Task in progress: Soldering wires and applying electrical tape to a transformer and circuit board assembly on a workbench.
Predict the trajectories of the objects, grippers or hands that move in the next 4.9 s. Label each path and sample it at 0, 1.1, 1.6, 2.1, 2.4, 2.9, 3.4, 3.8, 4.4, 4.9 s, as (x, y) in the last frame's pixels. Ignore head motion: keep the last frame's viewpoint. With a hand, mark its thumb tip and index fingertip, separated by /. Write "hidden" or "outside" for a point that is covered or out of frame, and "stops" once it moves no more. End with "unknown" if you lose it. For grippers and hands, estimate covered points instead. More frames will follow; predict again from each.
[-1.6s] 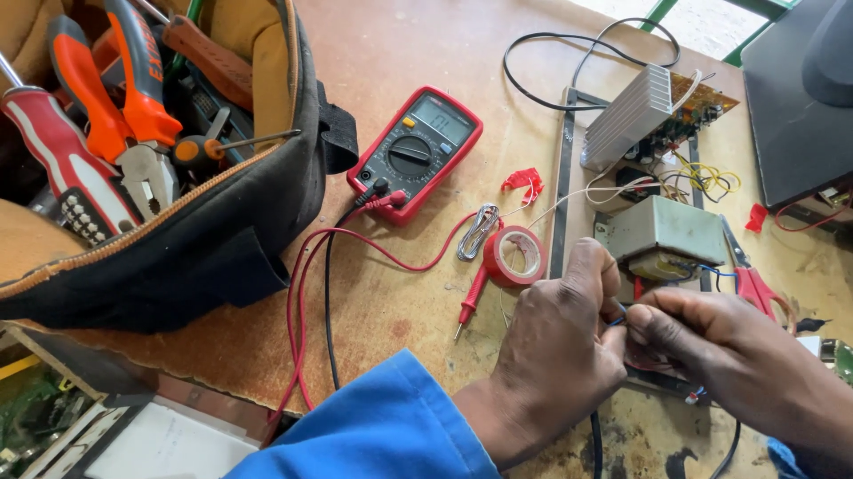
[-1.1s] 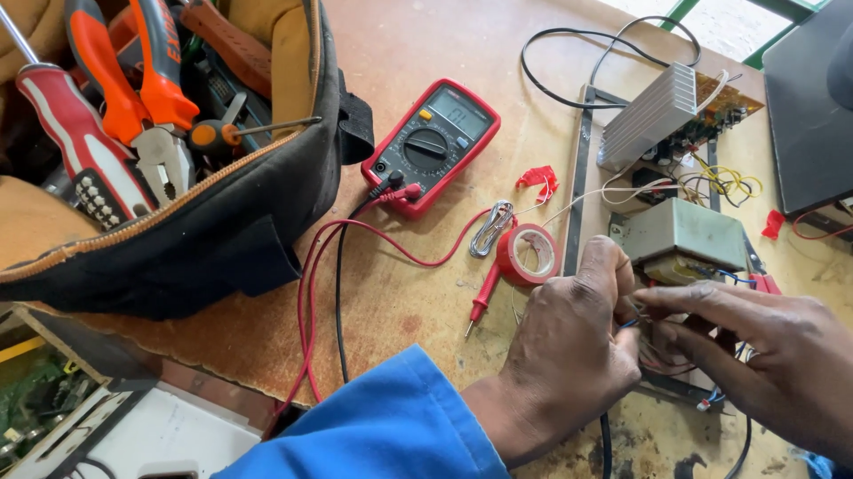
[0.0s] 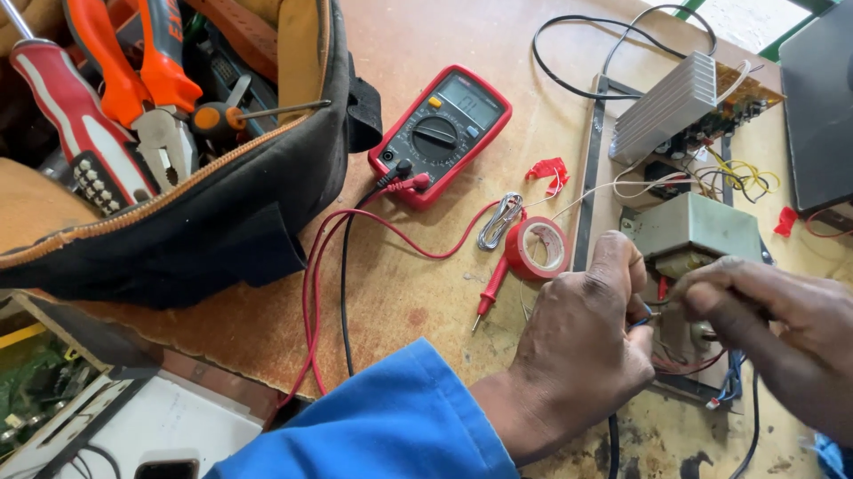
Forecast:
black power cable with blue and brown leads: (640, 322) (640, 330) (652, 315) (642, 302) (646, 306) (648, 306) (648, 341) (640, 338) (648, 337) (641, 330)
red wire with taped splice: (674, 365) (647, 331) (659, 359) (645, 331) (650, 333) (654, 348) (656, 343) (651, 350) (652, 344) (652, 339)
left hand: (643, 330)/(634, 285) (654, 342)/(636, 293) (647, 313)/(651, 312) (643, 306)/(664, 300) (645, 307)/(659, 310) (666, 312)/(669, 315) (664, 295)/(657, 303) (659, 289)/(648, 303) stops
right hand: (694, 289)/(681, 317) (664, 317)/(666, 317) (664, 310)/(657, 312) (660, 357)/(644, 308) (676, 333)/(650, 301) (654, 332)/(652, 311) (671, 335)/(654, 321) (666, 338)/(663, 338) (659, 321)/(671, 304) (662, 305)/(666, 304)

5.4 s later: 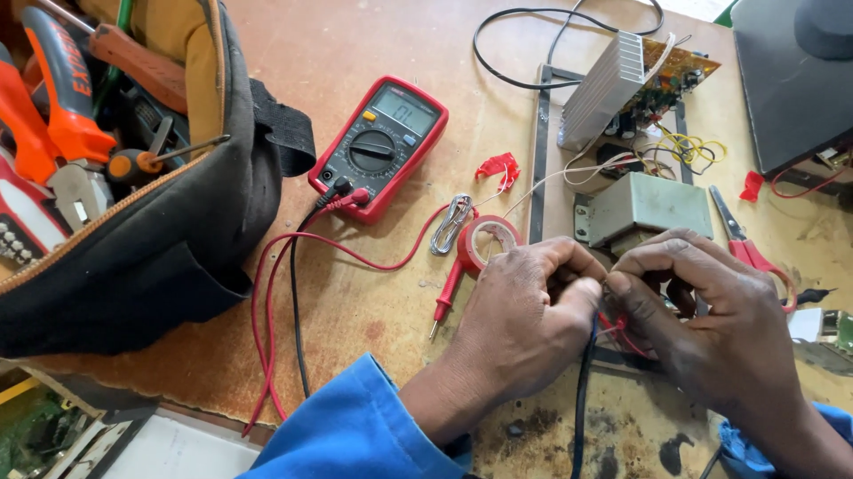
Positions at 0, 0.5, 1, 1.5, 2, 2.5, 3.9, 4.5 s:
black power cable with blue and brown leads: (593, 327) (592, 334) (592, 333) (603, 304) (601, 297) (601, 291) hidden (596, 286)
left hand: (591, 282)/(602, 294) (609, 293)/(598, 304) (601, 295)/(607, 292) (586, 312)/(595, 272) (583, 299)/(578, 272) (585, 296)/(575, 274) (635, 309)/(628, 272) (584, 290)/(582, 248)
right hand: (614, 280)/(619, 283) (635, 271)/(620, 273) (612, 314)/(607, 297) (611, 313)/(602, 275) (611, 319)/(607, 303) (623, 290)/(608, 273) (631, 294)/(642, 261) (613, 282)/(617, 281)

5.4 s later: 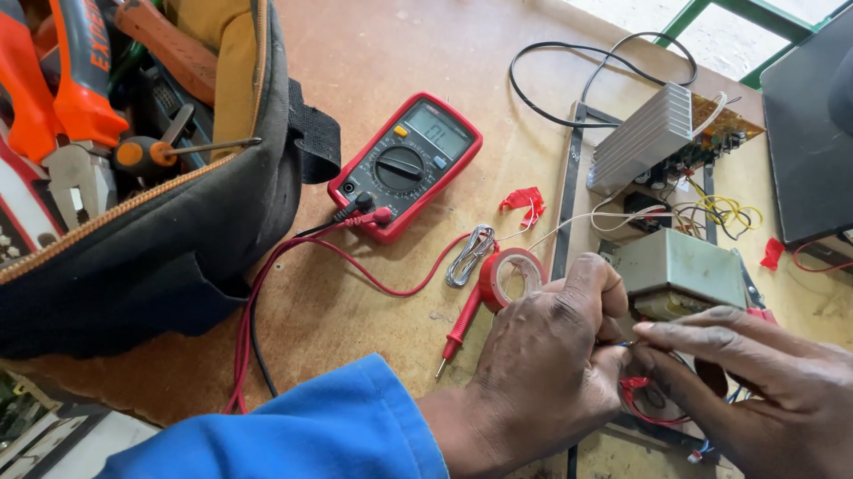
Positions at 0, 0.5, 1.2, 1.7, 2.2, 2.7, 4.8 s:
black power cable with blue and brown leads: (624, 346) (621, 348) (616, 347) (611, 358) (606, 361) (616, 357) hidden
left hand: (624, 357)/(612, 313) (614, 360)/(620, 323) (617, 361)/(613, 324) (610, 371)/(617, 325) (622, 367)/(622, 302) (612, 359)/(616, 309) (620, 360)/(598, 316)
right hand: (638, 349)/(640, 322) (638, 381)/(643, 342) (657, 373)/(629, 343) (654, 368)/(622, 336) (643, 366)/(621, 341) (651, 344)/(645, 341) unknown

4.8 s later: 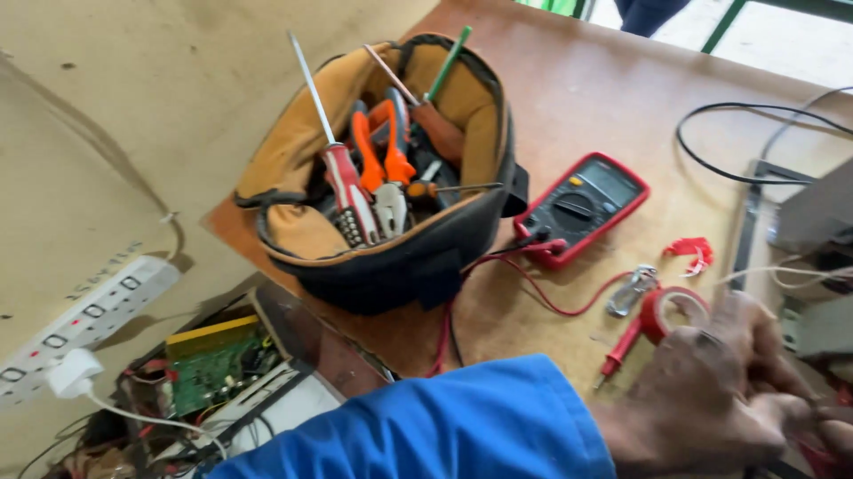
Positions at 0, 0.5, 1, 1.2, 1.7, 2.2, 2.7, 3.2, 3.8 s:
coil of silver solder wire: (632, 290) (632, 290) (632, 290) (632, 290) (632, 290) (640, 283) (648, 276) (756, 335) outside
red wire with taped splice: hidden hidden (821, 457) outside (822, 473) (827, 462) outside outside hidden
left hand: (803, 406)/(776, 359) (743, 389)/(734, 356) (802, 410)/(796, 359) (812, 405)/(782, 360) (816, 403)/(783, 359) (686, 300)/(685, 269) (663, 280)/(668, 272) (653, 256)/(668, 252) outside

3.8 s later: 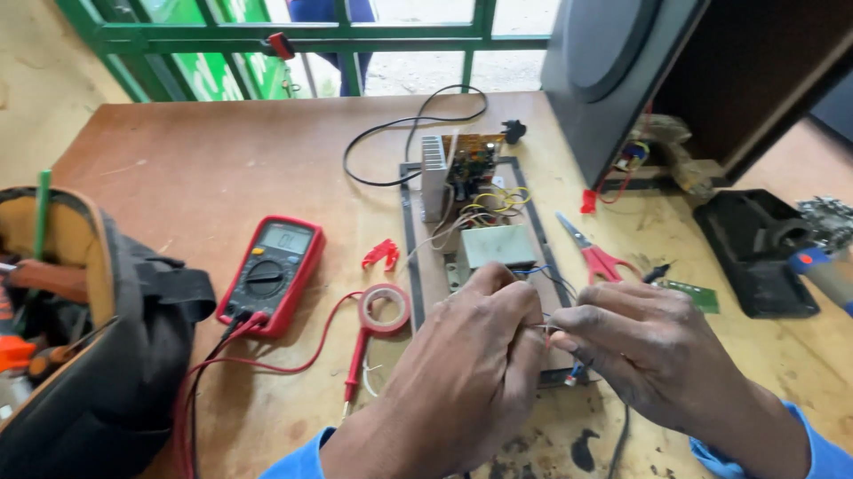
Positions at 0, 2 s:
coil of silver solder wire: (536, 326) (423, 298)
soldering iron with blue handle: (813, 259) (698, 257)
left hand: (549, 319)/(532, 345) (419, 295)/(401, 321)
right hand: (565, 340)/(557, 326) (739, 283)/(713, 238)

